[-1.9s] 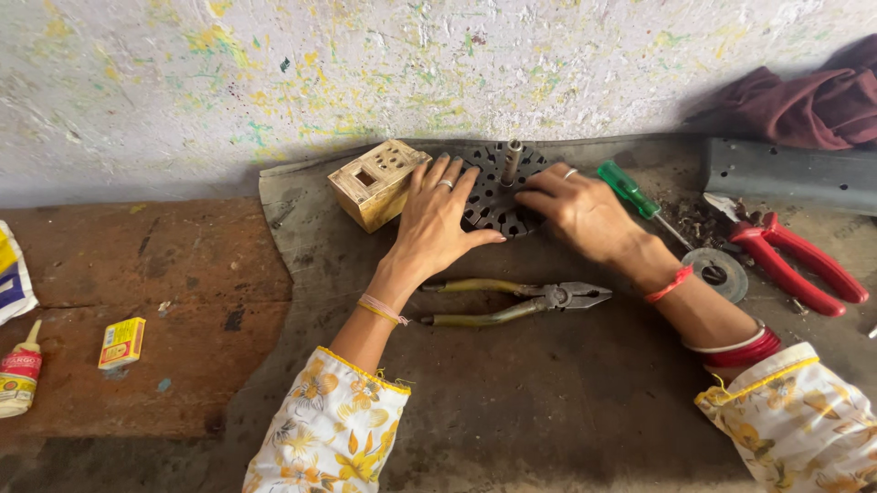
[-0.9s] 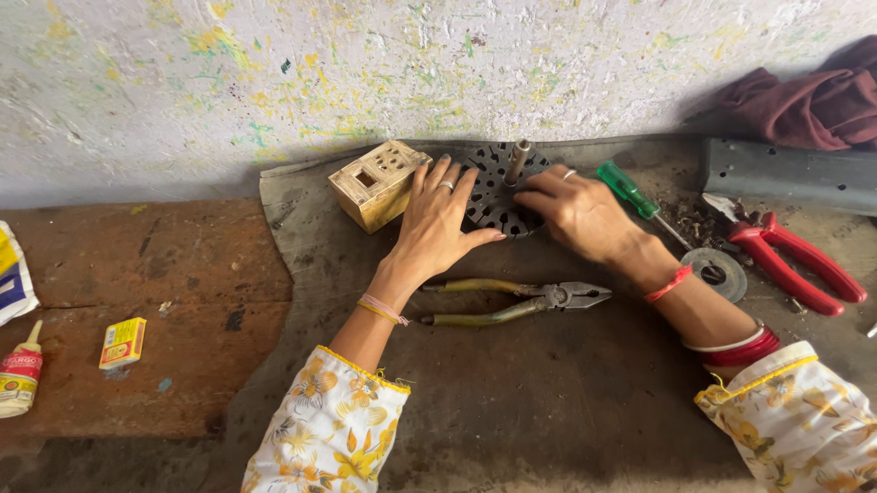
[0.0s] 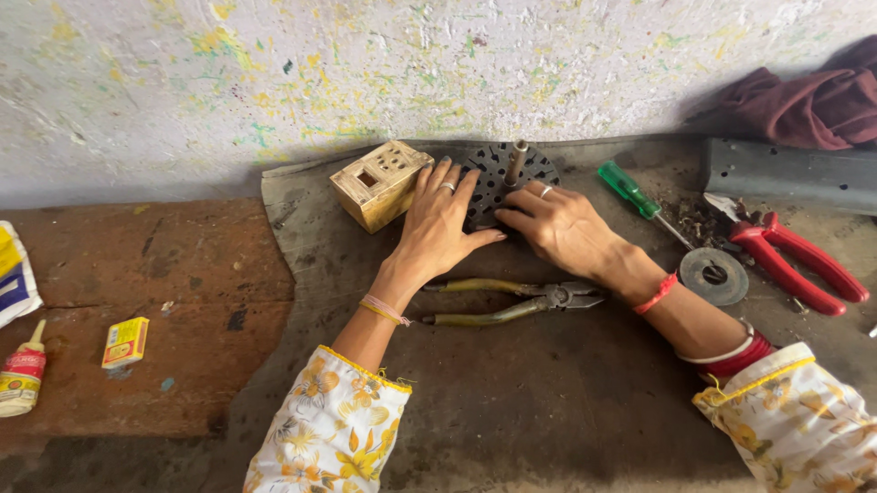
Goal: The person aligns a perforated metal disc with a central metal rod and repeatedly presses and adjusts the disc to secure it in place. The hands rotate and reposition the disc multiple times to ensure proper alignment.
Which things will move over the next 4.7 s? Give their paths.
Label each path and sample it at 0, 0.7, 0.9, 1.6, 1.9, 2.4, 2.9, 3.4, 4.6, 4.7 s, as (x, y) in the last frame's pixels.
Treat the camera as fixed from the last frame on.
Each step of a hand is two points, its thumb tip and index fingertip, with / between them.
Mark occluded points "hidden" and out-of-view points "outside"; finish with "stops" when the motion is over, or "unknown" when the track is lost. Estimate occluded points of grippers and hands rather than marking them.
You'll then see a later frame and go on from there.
right hand: (532, 222)/(506, 206) (549, 218)/(520, 199) (535, 230)/(512, 213) (548, 214)/(519, 195) (532, 224)/(505, 209) (539, 225)/(506, 207) (538, 218)/(507, 201) (548, 213)/(515, 196) (536, 225)/(509, 205) (529, 228)/(503, 211)

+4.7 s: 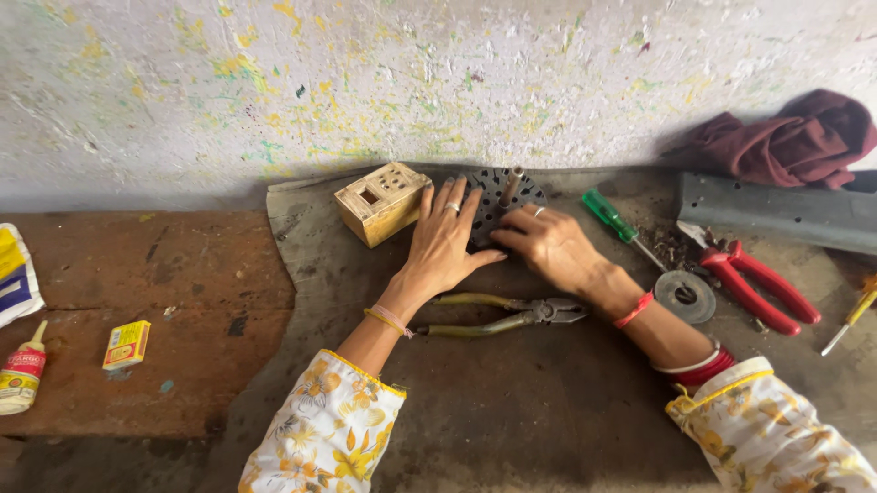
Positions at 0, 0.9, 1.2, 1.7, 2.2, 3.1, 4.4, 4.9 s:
right hand: (520, 248)/(496, 232) (529, 242)/(504, 225) (534, 240)/(506, 222) (536, 235)/(511, 221) (535, 238)/(510, 222) (541, 233)/(512, 218) (513, 256)/(487, 241) (514, 253)/(490, 237)

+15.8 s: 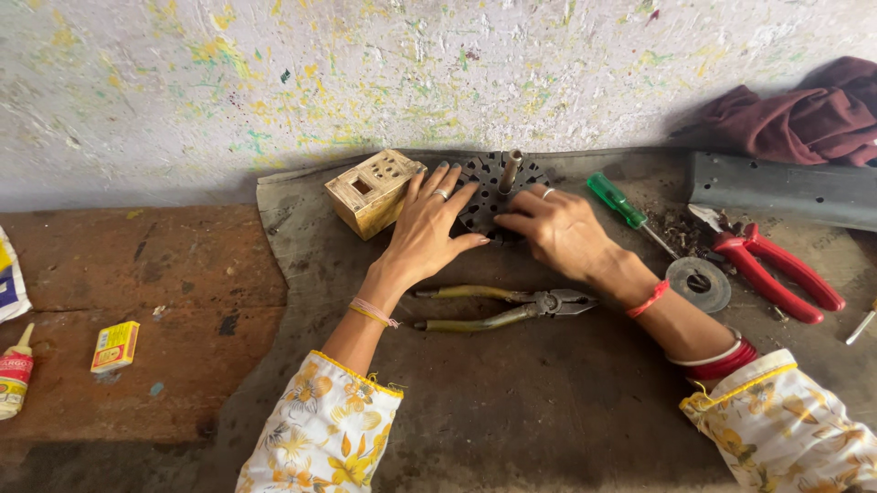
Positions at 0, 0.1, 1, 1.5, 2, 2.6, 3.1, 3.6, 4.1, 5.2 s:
right hand: (534, 236)/(500, 216) (528, 242)/(494, 223) (545, 226)/(511, 205) (540, 224)/(506, 207) (541, 220)/(515, 204) (530, 220)/(506, 211) (529, 225)/(506, 211) (523, 221)/(503, 215) (532, 223)/(510, 211) (531, 221)/(509, 209)

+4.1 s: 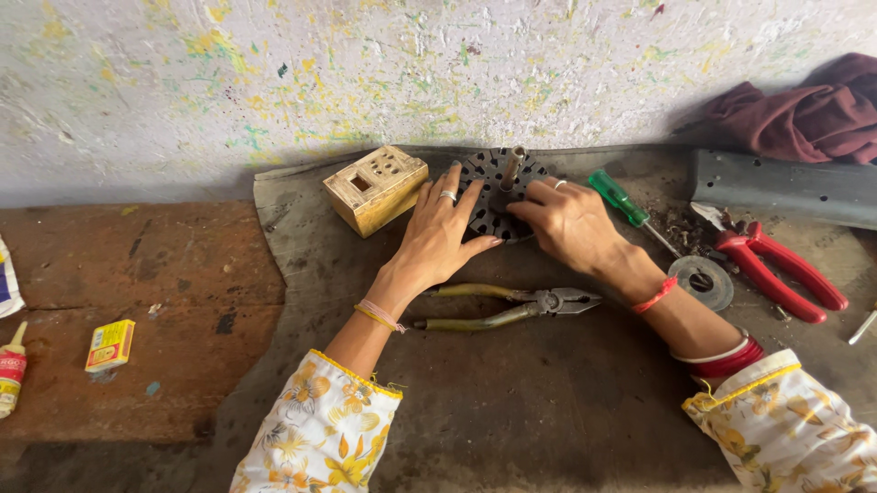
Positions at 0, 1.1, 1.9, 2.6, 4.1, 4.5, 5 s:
right hand: (535, 220)/(513, 208) (534, 219)/(511, 206) (521, 235)/(499, 222) (535, 218)/(511, 205) (524, 237)/(501, 221) (519, 241)/(497, 228) (526, 242)/(498, 226)

